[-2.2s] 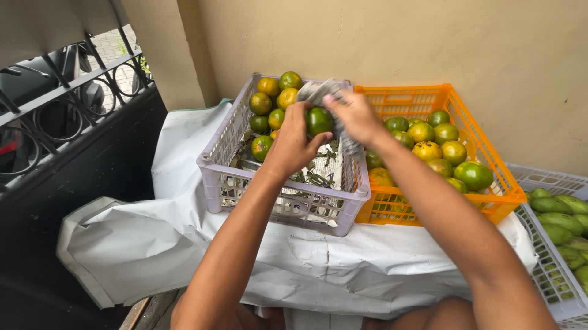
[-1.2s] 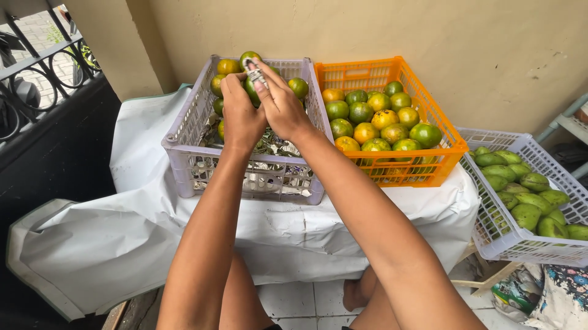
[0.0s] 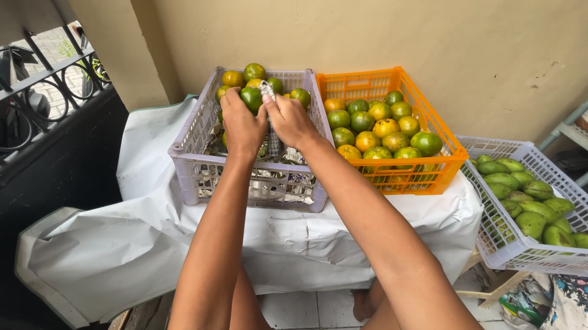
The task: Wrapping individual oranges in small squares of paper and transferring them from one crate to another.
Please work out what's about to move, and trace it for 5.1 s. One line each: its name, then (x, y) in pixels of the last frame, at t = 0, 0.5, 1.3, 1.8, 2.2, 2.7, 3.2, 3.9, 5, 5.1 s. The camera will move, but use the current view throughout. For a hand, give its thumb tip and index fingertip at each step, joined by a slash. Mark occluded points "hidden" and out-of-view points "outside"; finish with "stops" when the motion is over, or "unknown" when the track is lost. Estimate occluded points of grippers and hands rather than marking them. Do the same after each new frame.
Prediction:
green orange: (252, 100) (252, 101) (265, 102) (259, 102) (248, 98) (258, 98) (269, 100) (267, 99) (262, 106) (269, 103)
black and white checked cloth: (268, 94) (255, 92) (268, 85) (259, 88) (265, 92) (272, 90) (276, 85) (278, 85) (264, 89) (272, 84)
left hand: (263, 107)/(239, 90) (262, 108)/(240, 94) (273, 115)/(258, 87) (267, 113)/(250, 87) (259, 110)/(230, 89) (264, 114)/(244, 86) (271, 118)/(260, 84) (270, 116)/(256, 83) (269, 118)/(256, 89) (273, 119)/(262, 86)
right hand: (267, 97)/(266, 111) (257, 98)/(251, 90) (271, 86)/(261, 88) (260, 91)/(255, 91) (262, 96)/(262, 107) (271, 94)/(271, 107) (277, 88)/(276, 100) (278, 88)/(276, 101) (264, 92)/(261, 95) (273, 87)/(273, 98)

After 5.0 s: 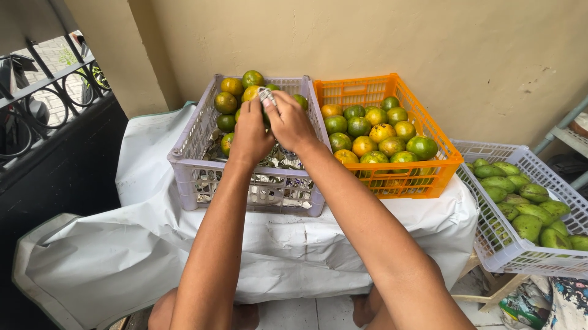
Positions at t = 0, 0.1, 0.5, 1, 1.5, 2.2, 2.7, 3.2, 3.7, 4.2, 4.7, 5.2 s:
green orange: (265, 114) (271, 111) (251, 111) (267, 107) (262, 116) (257, 109) (256, 104) (250, 110) (266, 105) (262, 107) (250, 98) (255, 102)
black and white checked cloth: (266, 97) (274, 92) (261, 103) (281, 97) (263, 104) (266, 101) (273, 99) (261, 101) (277, 94) (268, 96) stops
left hand: (271, 125)/(259, 97) (275, 126)/(265, 94) (258, 125)/(235, 100) (271, 124)/(256, 96) (269, 121)/(254, 110) (268, 120)/(242, 103) (266, 121)/(241, 96) (262, 114)/(240, 101) (274, 113)/(258, 93) (274, 120)/(258, 93) (264, 102)/(239, 91) (264, 115)/(243, 93)
right hand: (267, 100)/(264, 103) (276, 95)/(275, 106) (260, 109)/(258, 116) (279, 97)/(279, 115) (264, 108)/(262, 107) (267, 107)/(265, 108) (270, 103)/(272, 113) (262, 106)/(258, 108) (276, 96)/(271, 98) (266, 101)/(262, 93) (265, 101)/(266, 107) (267, 103)/(265, 102)

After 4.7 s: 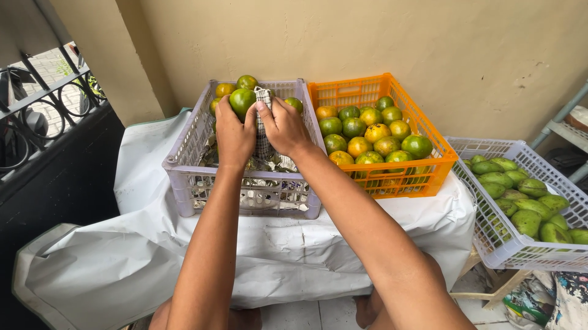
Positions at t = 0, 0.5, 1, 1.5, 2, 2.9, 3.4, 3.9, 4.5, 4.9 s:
green orange: (243, 102) (248, 106) (242, 105) (264, 112) (266, 109) (247, 107) (257, 112) (261, 117) stops
black and white checked cloth: (263, 101) (261, 100) (261, 106) (270, 98) (278, 94) (265, 105) (272, 102) (272, 105) stops
left hand: (256, 105)/(231, 95) (258, 118)/(235, 97) (252, 113)/(228, 96) (270, 128)/(263, 96) (274, 123)/(262, 89) (259, 115)/(236, 102) (267, 121)/(251, 103) (269, 126)/(260, 107) (271, 126)/(260, 110) (271, 127)/(260, 114)
right hand: (257, 104)/(258, 110) (259, 107)/(258, 105) (258, 110)/(258, 112) (268, 99)/(265, 96) (272, 92)/(267, 101) (258, 109)/(260, 104) (264, 102)/(268, 103) (263, 106)/(267, 106) (263, 108)/(266, 107) (263, 111)/(266, 111)

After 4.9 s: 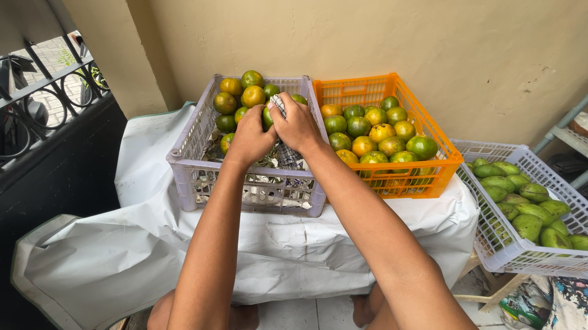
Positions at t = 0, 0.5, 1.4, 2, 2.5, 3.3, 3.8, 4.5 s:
green orange: (268, 116) (270, 121) (261, 108) (257, 108) (259, 110) (256, 104) (257, 107) (251, 105)
left hand: (278, 122)/(267, 110) (279, 127)/(268, 115) (271, 115)/(251, 98) (270, 116)/(246, 100) (270, 117)/(247, 102) (269, 112)/(244, 97) (269, 113)/(247, 98) (263, 112)/(239, 98)

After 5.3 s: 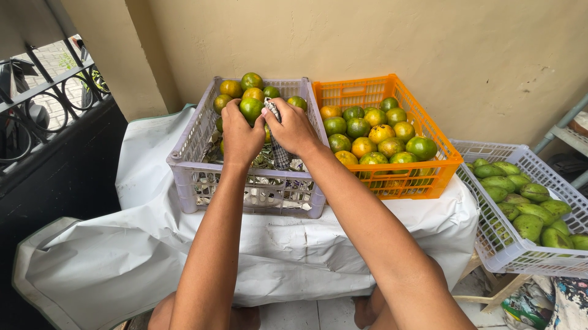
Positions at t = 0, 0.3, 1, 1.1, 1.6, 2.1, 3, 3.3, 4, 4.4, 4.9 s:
green orange: (251, 109) (252, 112) (254, 114) (254, 114) (255, 115) (255, 115) (255, 112) (255, 113) (271, 113) (263, 108) (255, 107)
left hand: (264, 117)/(240, 102) (263, 119)/(241, 104) (264, 120)/(243, 107) (265, 120)/(244, 108) (265, 121)/(244, 108) (265, 121)/(244, 107) (266, 121)/(244, 105) (266, 121)/(244, 106) (282, 129)/(268, 102) (273, 118)/(254, 96) (264, 115)/(243, 94)
right hand: (267, 111)/(267, 106) (267, 114)/(267, 109) (269, 116)/(269, 114) (269, 116)/(269, 114) (268, 117)/(270, 115) (268, 117)/(269, 115) (268, 105)/(264, 106) (269, 105)/(265, 107) (277, 97)/(271, 101) (275, 98)/(270, 102) (268, 108)/(270, 108)

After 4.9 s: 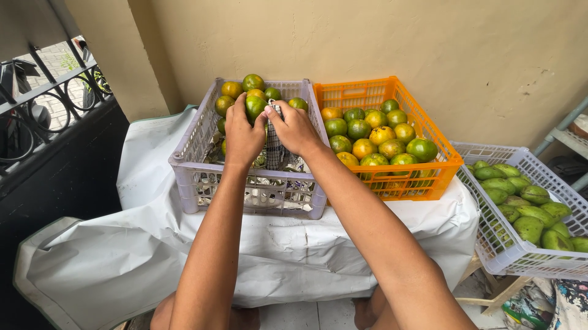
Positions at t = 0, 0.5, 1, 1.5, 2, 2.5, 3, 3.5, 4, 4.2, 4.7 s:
green orange: (255, 107) (259, 109) (261, 110) (267, 109) (268, 111) (271, 118) (270, 115) (274, 107) (327, 75) (365, 71) (366, 105)
black and white checked cloth: (274, 111) (276, 111) (279, 112) (281, 114) (282, 114) (280, 120) (280, 118) (287, 106) (330, 84) (370, 84) (376, 111)
left hand: (265, 115)/(244, 95) (268, 115)/(250, 94) (268, 117)/(254, 94) (268, 120)/(260, 94) (267, 123)/(262, 98) (266, 130)/(266, 111) (264, 129)/(265, 108) (272, 122)/(269, 89) (282, 140)/(267, 125) (285, 144)/(268, 132) (286, 151)/(276, 135)
right hand: (269, 108)/(271, 108) (270, 107)/(270, 109) (267, 110)/(272, 109) (262, 113)/(274, 105) (262, 117)/(276, 108) (265, 126)/(276, 114) (267, 122)/(278, 110) (262, 115)/(283, 96) (325, 86)/(335, 55) (363, 80)/(368, 54) (367, 108)/(369, 101)

